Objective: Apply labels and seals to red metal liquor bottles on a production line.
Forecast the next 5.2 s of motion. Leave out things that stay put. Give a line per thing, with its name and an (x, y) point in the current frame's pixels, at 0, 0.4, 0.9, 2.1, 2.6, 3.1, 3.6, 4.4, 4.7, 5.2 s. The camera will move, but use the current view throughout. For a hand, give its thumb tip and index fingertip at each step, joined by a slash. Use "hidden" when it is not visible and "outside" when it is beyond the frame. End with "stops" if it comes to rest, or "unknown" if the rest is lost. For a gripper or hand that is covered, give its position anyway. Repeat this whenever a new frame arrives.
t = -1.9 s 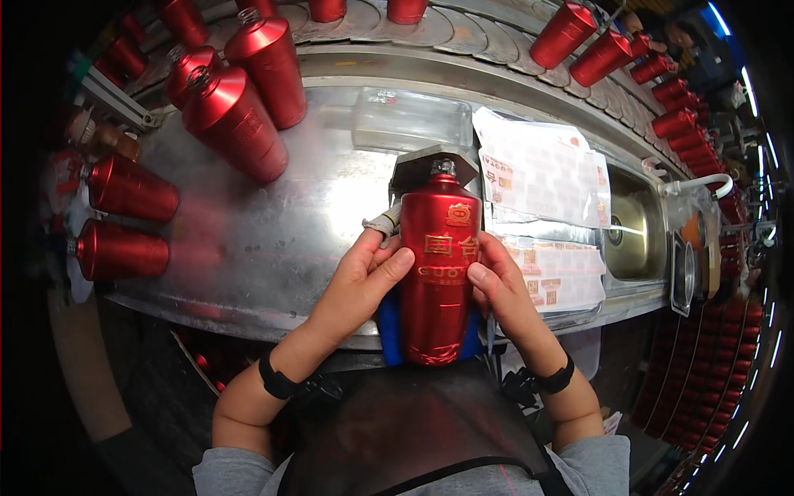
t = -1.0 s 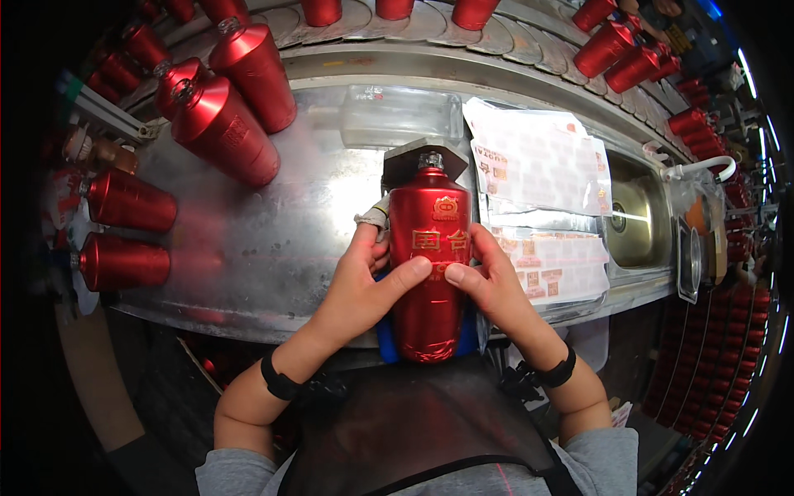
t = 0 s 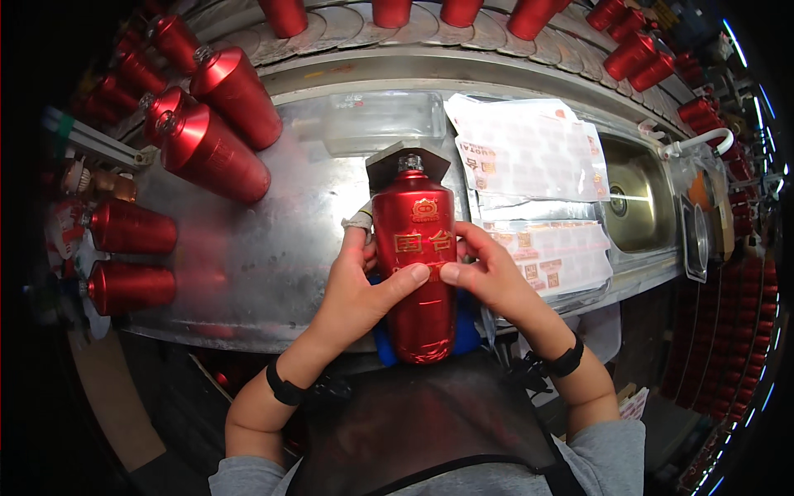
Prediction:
small blue scraper: hidden (485, 243) (477, 204) (492, 245) (496, 239) (487, 254) (412, 285) (378, 314) (452, 291) (468, 278)
left hand: (425, 269)/(393, 215) (427, 277)/(392, 216) (433, 282)/(396, 208) (407, 255)/(384, 205) (402, 255)/(380, 205) (417, 292)/(410, 238) (383, 291)/(363, 231) (362, 284)/(362, 234) (386, 314)/(398, 263) (396, 275)/(402, 233)
right hand: (446, 260)/(444, 229) (481, 241)/(485, 205) (463, 202)/(470, 172) (484, 239)/(497, 236) (483, 233)/(500, 229) (478, 253)/(499, 242) (434, 312)/(412, 296) (406, 326)/(378, 308) (444, 312)/(442, 300) (450, 283)/(466, 265)

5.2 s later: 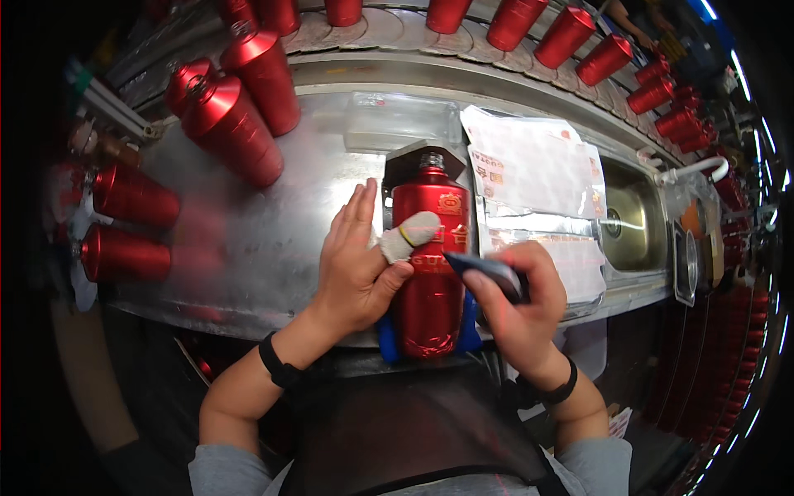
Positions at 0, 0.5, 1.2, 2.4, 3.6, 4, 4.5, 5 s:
small blue scraper: (486, 273) (482, 244) (498, 256) (496, 228) (548, 271) (548, 267) (545, 264) hidden
small square gold seal decal: hidden hidden hidden hidden (518, 238) (518, 238) (520, 239) (465, 349)
left hand: (416, 266)/(422, 227) (436, 257)/(393, 184) (414, 262)/(402, 208) (423, 237)/(430, 203) (330, 272)/(329, 234) (336, 271)/(335, 233) (346, 274)/(343, 236) (398, 286)/(387, 227)
right hand: (467, 277)/(486, 260) (487, 225)/(501, 220) (493, 249)/(507, 242) (489, 210)/(502, 203) (531, 245)/(536, 228) (527, 245)/(534, 228) (532, 238)/(537, 235) (491, 340)/(498, 336)

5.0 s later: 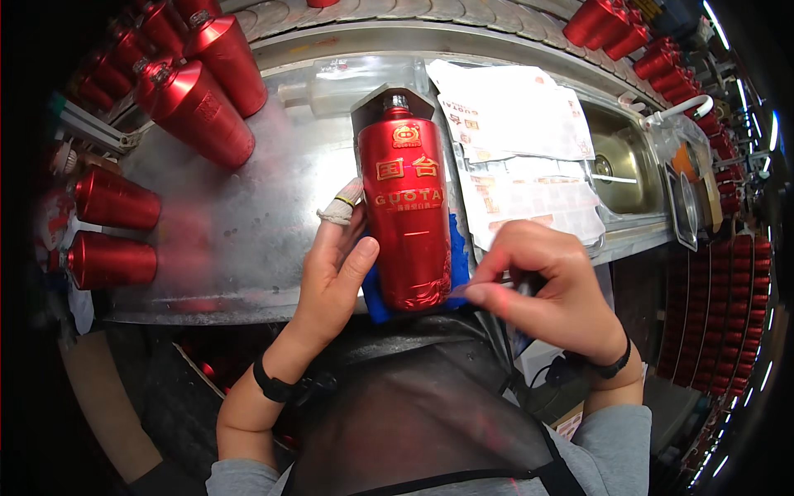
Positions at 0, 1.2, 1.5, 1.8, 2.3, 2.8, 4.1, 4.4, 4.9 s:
small square gold seal decal: (454, 294) (416, 248) stops
left hand: (373, 236)/(358, 181) (409, 270)/(358, 186) unknown
right hand: (482, 281)/(490, 276) (425, 270)/(456, 231) (425, 267)/(456, 231) (427, 266)/(456, 230) (422, 272)/(456, 231) (422, 266)/(455, 228) (422, 251)/(458, 229) (424, 247)/(456, 230) (440, 240)/(461, 229)

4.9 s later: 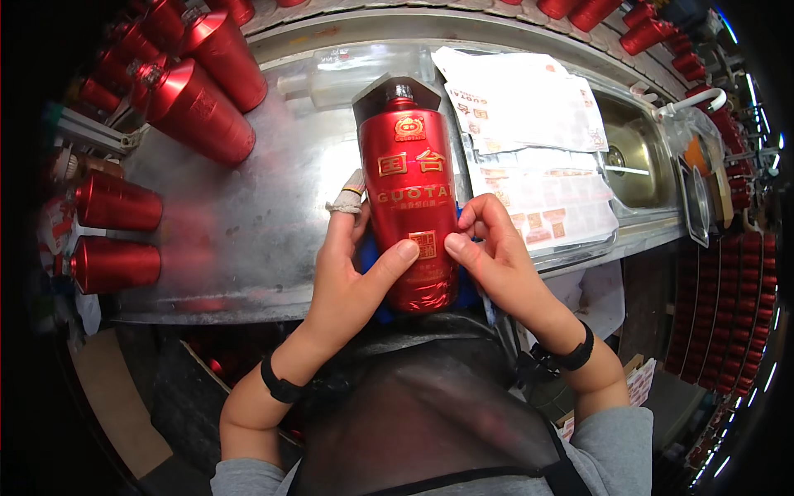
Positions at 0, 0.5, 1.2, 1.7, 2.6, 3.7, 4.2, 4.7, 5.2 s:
small blue scraper: hidden hidden (521, 273) (460, 232) (400, 307) (487, 274) (481, 277) (485, 266) hidden
left hand: (412, 243)/(371, 172) (385, 244)/(358, 187) (410, 270)/(365, 190) (421, 278)/(362, 190) (387, 265)/(364, 197) (427, 293)/(431, 256) (421, 270)/(421, 232) (371, 297)/(368, 252) (409, 93)/(413, 122)
right hand: (444, 237)/(467, 224) (459, 246)/(463, 225) (494, 215)/(492, 212) (452, 235)/(452, 212) (412, 337)/(401, 325) (473, 271)/(494, 254) (473, 269)/(494, 257) (479, 256)/(493, 250) (484, 274)/(487, 258)

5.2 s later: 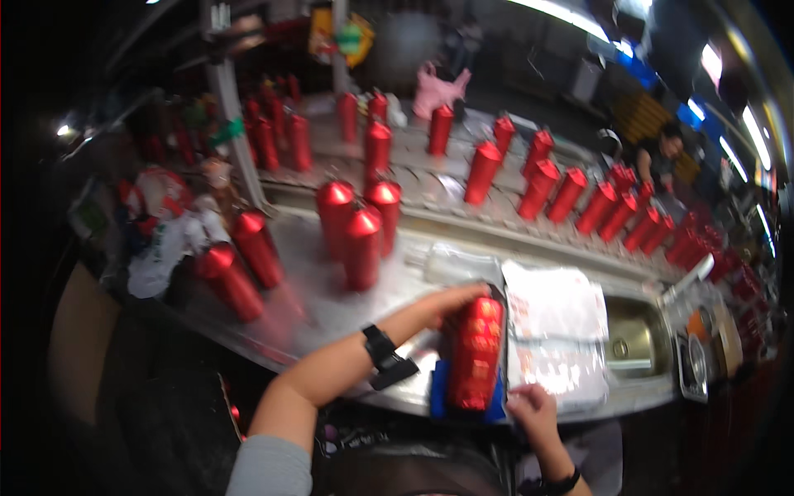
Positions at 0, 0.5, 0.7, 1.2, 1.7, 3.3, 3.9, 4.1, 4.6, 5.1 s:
red metal liquor bottle: (476, 351) (407, 389) (227, 383) (98, 415) (94, 398) hidden (87, 391) stops
red metal liquor bottle: (231, 284) (231, 284) (231, 284) (231, 284) (231, 284) (231, 284) (231, 284) (231, 284) (210, 274) (317, 336)
left hand: (490, 288)/(484, 307) (391, 309)/(407, 317) (165, 327)/(186, 315) unknown
right hand: (507, 403)/(511, 396) (443, 452)/(450, 409) (436, 426)/(439, 382) (416, 366)/(409, 342) (421, 336)/(418, 311) (447, 400)/(453, 396) (484, 392)/(489, 392) (460, 388)/(463, 389) (468, 361)/(471, 343) (428, 384)/(428, 340)

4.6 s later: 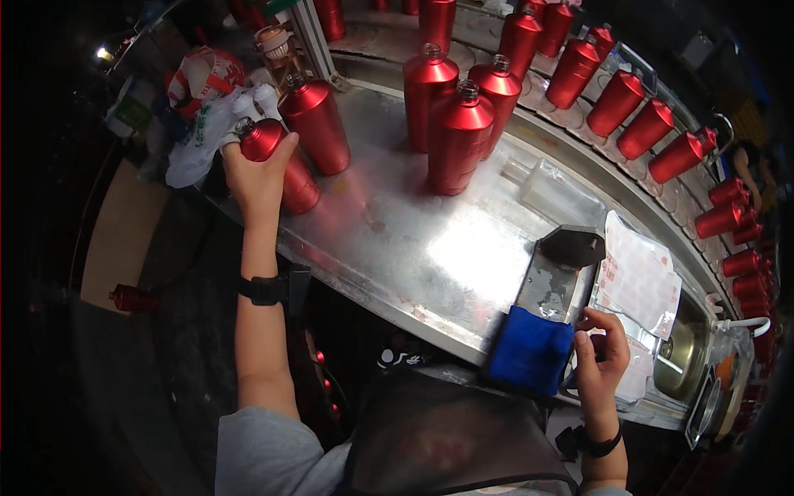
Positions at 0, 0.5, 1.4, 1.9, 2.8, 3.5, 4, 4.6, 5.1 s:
red metal liquor bottle: (280, 167) (415, 257) (556, 320) (549, 315) (549, 317) (554, 307) (559, 318) stops
small blue scraper: hidden hidden hidden (607, 360) (614, 258) (685, 294) (734, 330) (724, 368) (717, 418)
white decal backing sheet: (639, 275) (639, 275) (639, 275) (639, 275) (635, 271) (671, 284) (706, 291) (704, 330) (701, 370)
gold GUOTAI label decal: (609, 273) (609, 273) (609, 273) (609, 273) (609, 273) (678, 265) (745, 253) (736, 293) (695, 256)
left hand: (280, 134)/(224, 128) (387, 191)/(393, 165) (601, 284)/(577, 254) (565, 316)/(555, 263) (562, 326)/(552, 265) (551, 300)/(538, 229) (694, 254)/(699, 171) (709, 247)/(724, 212) (678, 225)/(688, 187)
right hand: (578, 334)/(587, 313) (527, 350)/(548, 300) (531, 385)/(594, 323) (607, 322)/(616, 302) (613, 229)/(608, 219) (702, 257)/(707, 258) (762, 288)/(764, 296) (755, 324)/(757, 332) (751, 380)/(750, 389)

